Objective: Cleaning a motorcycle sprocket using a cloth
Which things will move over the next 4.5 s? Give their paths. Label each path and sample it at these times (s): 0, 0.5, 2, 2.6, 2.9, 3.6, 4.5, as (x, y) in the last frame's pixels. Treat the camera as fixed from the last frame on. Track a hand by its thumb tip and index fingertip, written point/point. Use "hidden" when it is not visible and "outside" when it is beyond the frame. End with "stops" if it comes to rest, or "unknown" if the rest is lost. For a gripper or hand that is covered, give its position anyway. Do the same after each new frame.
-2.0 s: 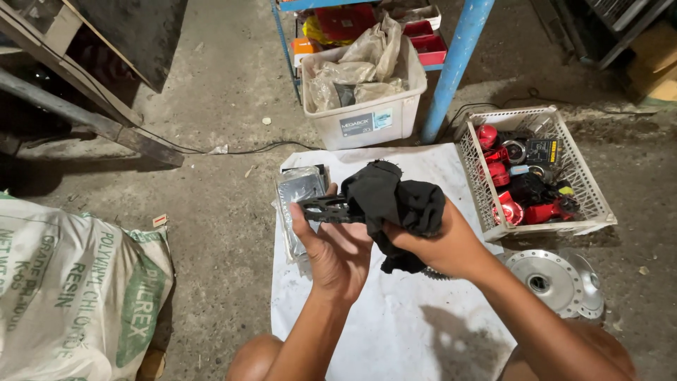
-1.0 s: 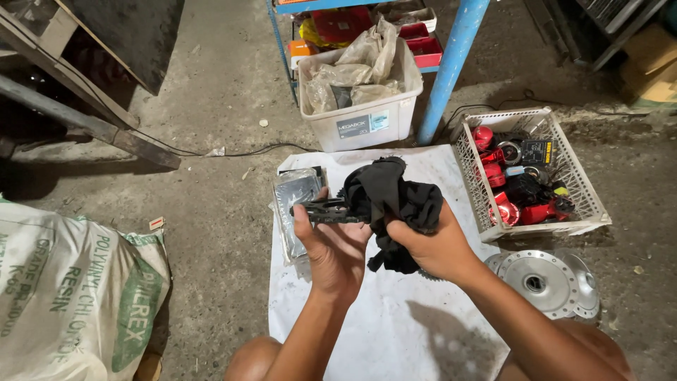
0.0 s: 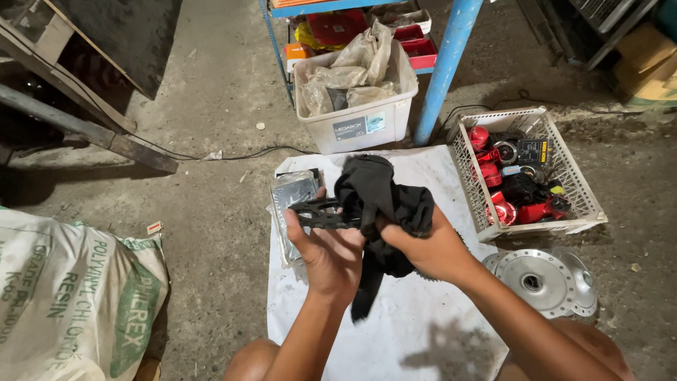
left hand: (282, 213)/(326, 186) (288, 213)/(330, 189) (289, 208)/(323, 190) (310, 214)/(324, 192) (296, 213)/(314, 190) (313, 217)/(313, 192) (318, 216)/(304, 193)
right hand: (382, 231)/(386, 206) (386, 226)/(390, 202) (369, 234)/(376, 207) (378, 226)/(384, 226) (369, 232)/(366, 224) (383, 230)/(376, 220) (377, 235)/(378, 226)

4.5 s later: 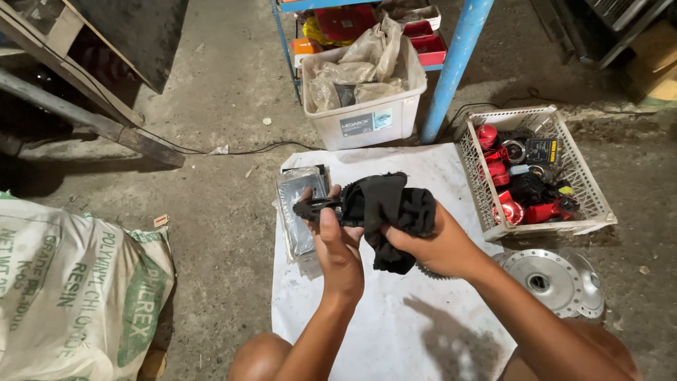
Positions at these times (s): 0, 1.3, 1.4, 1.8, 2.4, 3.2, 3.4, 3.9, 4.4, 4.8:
large black sprocket: (341, 211) (341, 215) (342, 215) (337, 215) (368, 191) (379, 211) (378, 212) (372, 226) (370, 227) (364, 208)
black cloth: (391, 214) (394, 219) (394, 220) (392, 218) (426, 194) (440, 184) (438, 190) (416, 211) (412, 216) (406, 193)
left hand: (325, 213)/(311, 189) (353, 220)/(301, 192) (356, 221)/(302, 192) (346, 217)/(298, 190) (334, 193)/(337, 189) (346, 204)/(350, 200) (337, 204)/(347, 200) (333, 210)/(344, 208) (330, 211)/(342, 210) (328, 199)/(350, 179)
right hand: (384, 233)/(384, 224) (374, 238)/(381, 244) (373, 233)/(376, 232) (376, 234)/(371, 206) (420, 178)/(420, 169) (416, 173)/(417, 172) (429, 165)/(426, 162) (402, 199)/(394, 189) (407, 207)/(393, 209) (399, 215)/(399, 203)

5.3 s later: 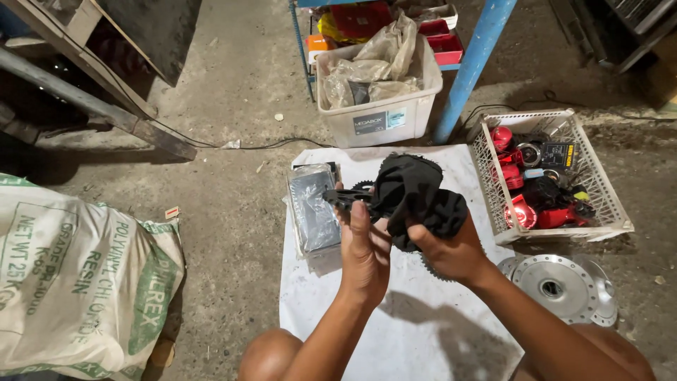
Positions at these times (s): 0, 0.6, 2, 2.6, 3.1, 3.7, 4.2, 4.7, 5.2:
large black sprocket: (364, 205) (354, 203) (355, 204) (350, 202) (350, 201) (349, 201) (367, 202) (382, 210) (395, 205)
black cloth: (416, 199) (398, 206) (409, 209) (411, 210) (429, 200) (409, 212) (439, 201) (419, 186) (378, 237)
left hand: (361, 201)/(344, 179) (364, 209)/(319, 180) (404, 219)/(308, 175) (383, 212)/(306, 178) (345, 204)/(316, 172) (353, 209)/(308, 176) (355, 214)/(344, 177) (331, 197)/(380, 174) (356, 199)/(402, 201)
right hand: (410, 221)/(404, 221) (387, 241)/(381, 221) (396, 223)/(391, 219) (385, 231)/(387, 210) (416, 209)/(384, 193) (392, 221)/(393, 223) (412, 178)/(416, 174) (414, 193)/(417, 192) (375, 242)/(378, 233)

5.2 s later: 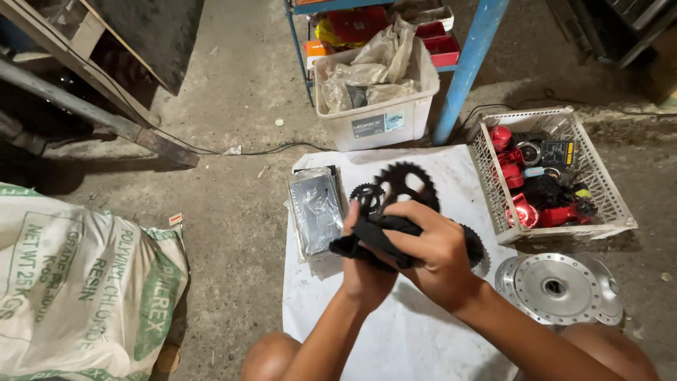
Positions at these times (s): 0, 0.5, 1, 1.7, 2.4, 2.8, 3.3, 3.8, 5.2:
large black sprocket: (394, 206) (392, 206) (378, 211) (375, 215) (340, 200) (345, 201) (336, 200) (357, 205) (356, 206)
black cloth: (376, 239) (415, 233) (416, 184) (428, 193) (389, 248) (384, 245) (384, 227) (374, 256) (387, 216)
left hand: (354, 201)/(400, 203) (342, 198)/(390, 189) (325, 192)/(375, 169) (308, 199)/(369, 176) (283, 204)/(325, 171) (292, 200)/(343, 163) (280, 216)/(321, 179) (317, 223)/(374, 184) (307, 204)/(345, 175)
right hand: (373, 244)/(375, 235) (373, 249)/(361, 247) (407, 184)/(413, 181) (421, 185)/(415, 175) (379, 234)/(372, 228) (369, 258)/(364, 238) (384, 233)/(369, 210) (367, 256)/(351, 230) (407, 223)/(387, 212)

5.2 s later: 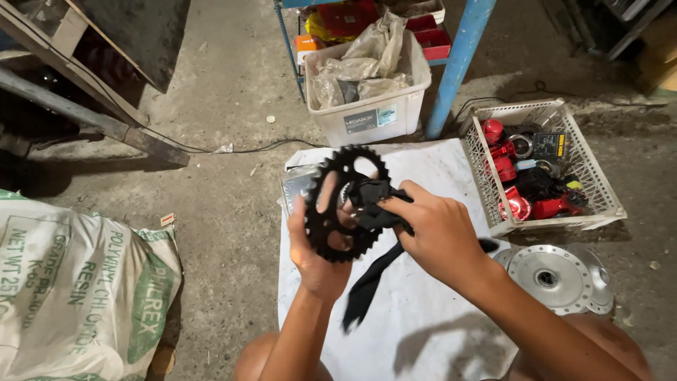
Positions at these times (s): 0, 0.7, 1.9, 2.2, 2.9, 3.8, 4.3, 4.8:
large black sprocket: (347, 203) (359, 207) (353, 208) (362, 210) (356, 208) (358, 208) (371, 212) (371, 214)
black cloth: (379, 212) (385, 227) (393, 252) (382, 238) (410, 241) (393, 222) (387, 234) (392, 224)
left hand: (297, 202)/(336, 172) (311, 202)/(352, 169) (299, 200)/(345, 160) (312, 204)/(355, 172) (303, 201)/(347, 165) (305, 205)/(350, 172) (317, 210)/(370, 182) (326, 206)/(361, 164)
right hand: (399, 218)/(378, 208) (398, 229)/(371, 214) (404, 253)/(376, 245) (397, 248)/(372, 235) (419, 234)/(390, 221) (420, 237)/(395, 217) (414, 253)/(387, 225) (436, 255)/(398, 223)

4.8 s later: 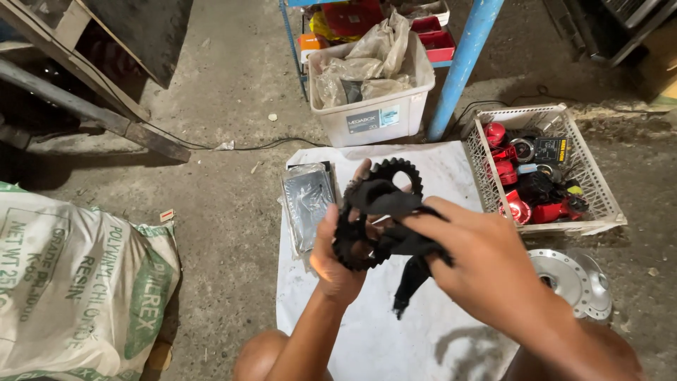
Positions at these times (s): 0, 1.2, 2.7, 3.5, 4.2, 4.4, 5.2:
large black sprocket: (377, 214) (387, 232) (383, 201) (397, 214) (400, 211) (403, 210) (401, 217)
black cloth: (398, 224) (403, 208) (388, 235) (405, 227) (415, 213) (420, 211) (437, 221)
left hand: (333, 205)/(368, 164) (373, 215)/(397, 183) (360, 224)/(359, 161) (406, 247)/(420, 238) (395, 243)/(398, 194) (402, 234)/(400, 189) (396, 236)/(400, 198)
right hand: (441, 256)/(403, 223) (442, 230)/(387, 184) (408, 239)/(380, 205) (429, 224)/(397, 192) (447, 212)/(402, 197) (452, 200)/(417, 206) (426, 210)/(416, 177)

